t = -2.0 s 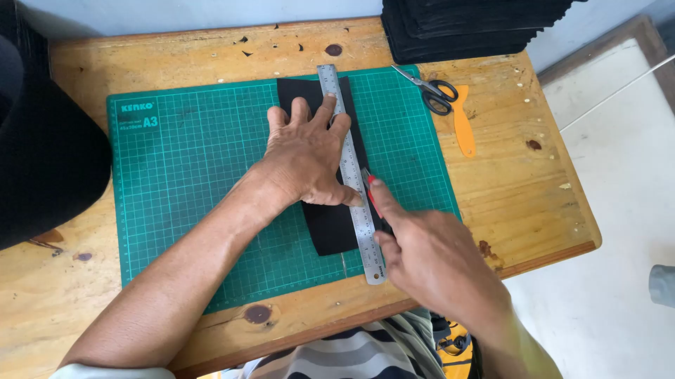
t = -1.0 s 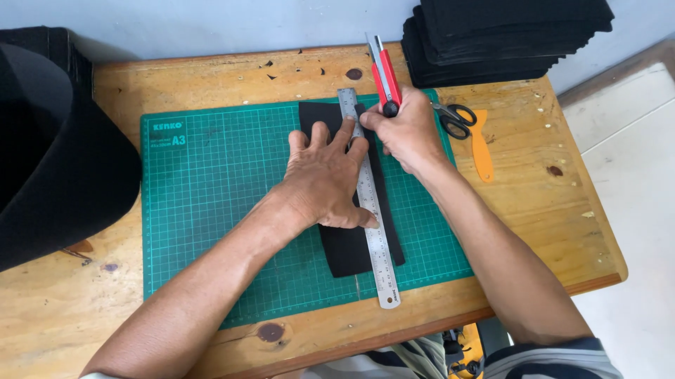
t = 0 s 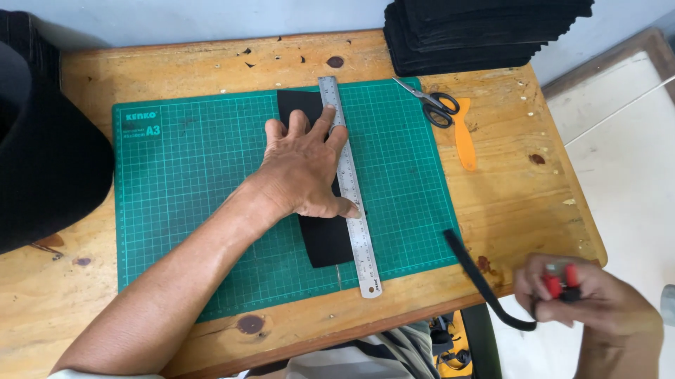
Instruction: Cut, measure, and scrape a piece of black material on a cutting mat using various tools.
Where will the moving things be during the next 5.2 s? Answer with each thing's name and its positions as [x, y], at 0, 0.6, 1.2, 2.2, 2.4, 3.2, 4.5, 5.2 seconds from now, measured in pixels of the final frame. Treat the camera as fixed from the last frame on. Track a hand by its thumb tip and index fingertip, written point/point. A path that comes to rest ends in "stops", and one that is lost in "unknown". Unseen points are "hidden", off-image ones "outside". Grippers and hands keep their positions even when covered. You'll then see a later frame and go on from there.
black rectangular fabric panel: [316, 177] [316, 177] [322, 179] [266, 128] [261, 110] [261, 110] [265, 100] [284, 121]
steel ruler: [349, 186] [349, 186] [349, 186] [378, 147] [379, 146] [411, 127] [371, 156] [386, 155]
red utility knife: [561, 282] [583, 148] [474, 172] [482, 179] stops
thin black fabric strip: [490, 298] [483, 188] [487, 168] stops
left hand: [358, 219]/[338, 145] [358, 219]/[337, 142] [321, 173]/[286, 89] [267, 107]/[257, 76] [261, 90]/[249, 58] [257, 92]/[248, 62] [259, 74]/[253, 50] [260, 81]/[270, 75]
right hand: [538, 310]/[555, 307] [556, 164]/[578, 176] [461, 177]/[476, 163] [378, 156]/[366, 136] [379, 156]/[374, 137] [422, 131]/[405, 112] [375, 161]/[371, 129] [391, 151]/[384, 133]

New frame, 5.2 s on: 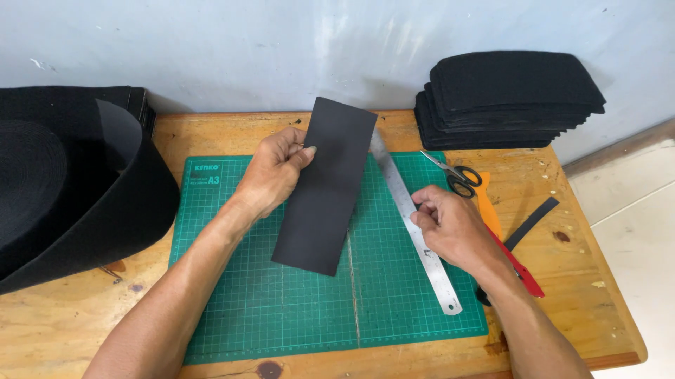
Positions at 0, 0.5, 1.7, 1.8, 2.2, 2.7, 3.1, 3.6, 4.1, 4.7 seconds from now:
black rectangular fabric panel: [325, 186] [321, 185] [319, 184] [319, 184] [319, 184] [319, 182] [307, 145] [306, 111] [399, 217] [374, 239]
steel ruler: [412, 221] [429, 200] [424, 196] stops
orange plastic scraper: [486, 206] [486, 206] [486, 206] [486, 206] [486, 206] [492, 204] [518, 168] [571, 148] [560, 142] [406, 254]
left hand: [309, 151]/[317, 146] [309, 147]/[317, 140] [305, 147]/[310, 139] [305, 147]/[310, 139] [305, 147]/[311, 143] [305, 147]/[312, 142] [280, 119]/[283, 115] [273, 115]/[268, 98] [384, 249]/[395, 241] [369, 330]/[380, 286]
right hand: [416, 218]/[411, 201] [432, 203]/[431, 192] [485, 179]/[482, 170] [499, 176]/[497, 169] [477, 202]/[488, 189] [484, 205]/[499, 187] [510, 162]/[509, 159] [566, 141]/[568, 143] [548, 145]/[558, 110] [414, 268]/[396, 242]

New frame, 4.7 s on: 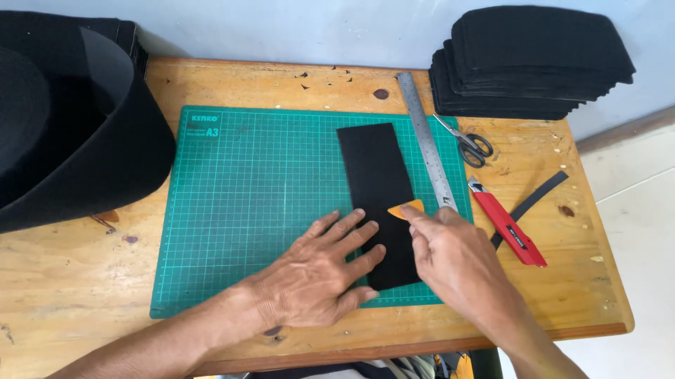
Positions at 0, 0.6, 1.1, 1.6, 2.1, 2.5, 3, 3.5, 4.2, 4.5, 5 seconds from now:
orange plastic scraper: [416, 216] [394, 137] [425, 224] [394, 126] [401, 220] [370, 136] [389, 222] [353, 123] [359, 164] [346, 126] [454, 218]
left hand: [372, 290]/[385, 248] [359, 288]/[378, 249] [360, 292]/[381, 254] [360, 294]/[381, 252] [359, 295]/[381, 253] [354, 298]/[380, 252] [352, 299]/[380, 247] [351, 303]/[380, 250] [349, 305]/[377, 247] [350, 298]/[379, 248] [357, 207]/[372, 174]
right hand: [419, 233]/[402, 206] [393, 142]/[382, 127] [428, 237]/[413, 215] [400, 126]/[388, 117] [399, 236]/[388, 210] [376, 134]/[365, 129] [389, 239]/[378, 214] [358, 124]/[348, 116] [356, 169]/[344, 157] [350, 123]/[337, 121] [456, 226]/[451, 206]

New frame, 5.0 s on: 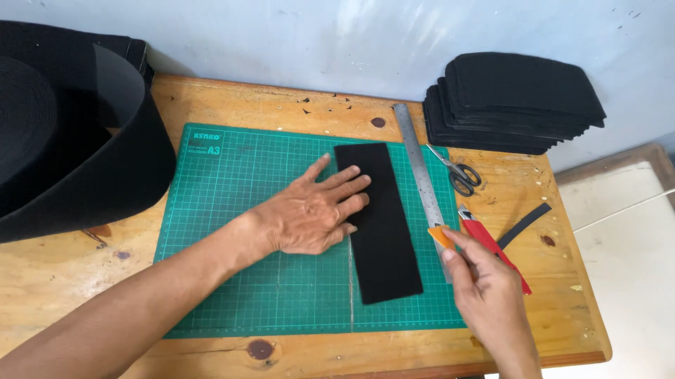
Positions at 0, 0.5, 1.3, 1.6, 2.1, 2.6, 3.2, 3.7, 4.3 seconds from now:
black rectangular fabric panel: [378, 221] [326, 210] [353, 222] stops
orange plastic scraper: [446, 243] [456, 267] [389, 258] [371, 164] [384, 268] [349, 151] [346, 174] [351, 234] [354, 247]
left hand: [354, 230]/[368, 198] [310, 229]/[292, 205] [375, 344]/[365, 274] [374, 345]/[364, 276] [374, 348]/[363, 275] [371, 348]/[363, 276] [367, 348]/[360, 278] [370, 349]/[359, 283] [367, 352]/[353, 279]
right hand: [448, 252]/[444, 232] [457, 275]/[454, 255] [394, 278]/[377, 248] [377, 162]/[367, 155] [383, 284]/[372, 260] [355, 149]/[345, 154] [348, 178]/[339, 173] [350, 248]/[341, 225] [360, 265]/[343, 240]

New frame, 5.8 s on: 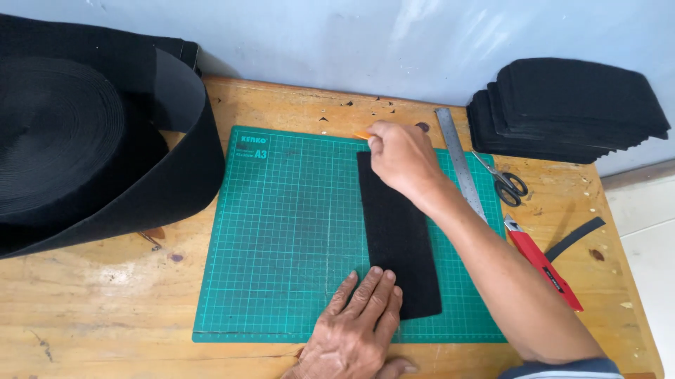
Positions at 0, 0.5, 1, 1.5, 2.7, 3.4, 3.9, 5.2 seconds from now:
black rectangular fabric panel: [398, 231] [404, 245] [361, 240] [404, 249] [379, 248] stops
orange plastic scraper: [372, 141] [474, 170] [488, 189] [486, 221] [416, 243] [410, 223] [374, 168] [364, 177]
left hand: [420, 364]/[398, 289] [401, 325]/[400, 294] [342, 279]/[278, 239] [429, 332]/[384, 274] [401, 345]/[399, 284] [398, 344]/[393, 278] [402, 342]/[383, 279] [401, 340]/[382, 281]
right hand: [376, 137]/[368, 131] [477, 177]/[465, 168] [489, 200]/[482, 171] [486, 234]/[472, 208] [420, 256]/[405, 236] [416, 236]/[399, 217] [382, 168]/[375, 173] [366, 180]/[356, 176]

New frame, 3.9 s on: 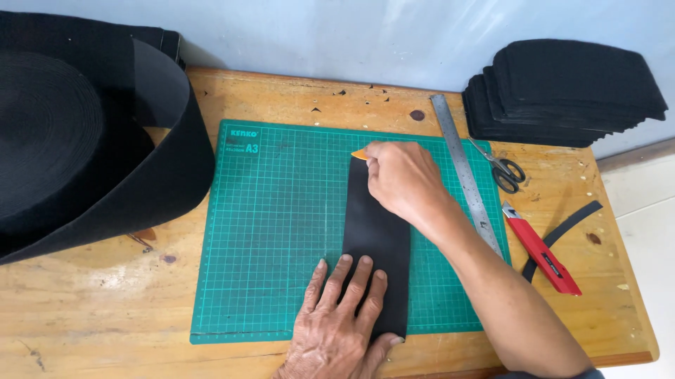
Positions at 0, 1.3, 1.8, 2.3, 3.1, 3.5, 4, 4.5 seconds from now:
black rectangular fabric panel: [377, 241] [377, 241] [373, 248] [364, 242] [366, 255] [389, 245] stops
orange plastic scraper: [369, 160] [359, 170] [447, 182] [478, 209] [482, 215] [470, 222] [425, 186] [408, 266]
left hand: [403, 336]/[382, 273] [402, 334]/[381, 275] [365, 263]/[386, 240] [362, 265]/[341, 224] [363, 293]/[325, 224] [398, 297]/[369, 254] [409, 331]/[397, 290] [406, 329]/[395, 288]
right hand: [376, 160]/[370, 166] [361, 173]/[350, 169] [449, 189]/[440, 168] [482, 215]/[471, 191] [484, 221]/[476, 196] [474, 231]/[459, 211] [429, 189]/[411, 180] [407, 286]/[396, 259]

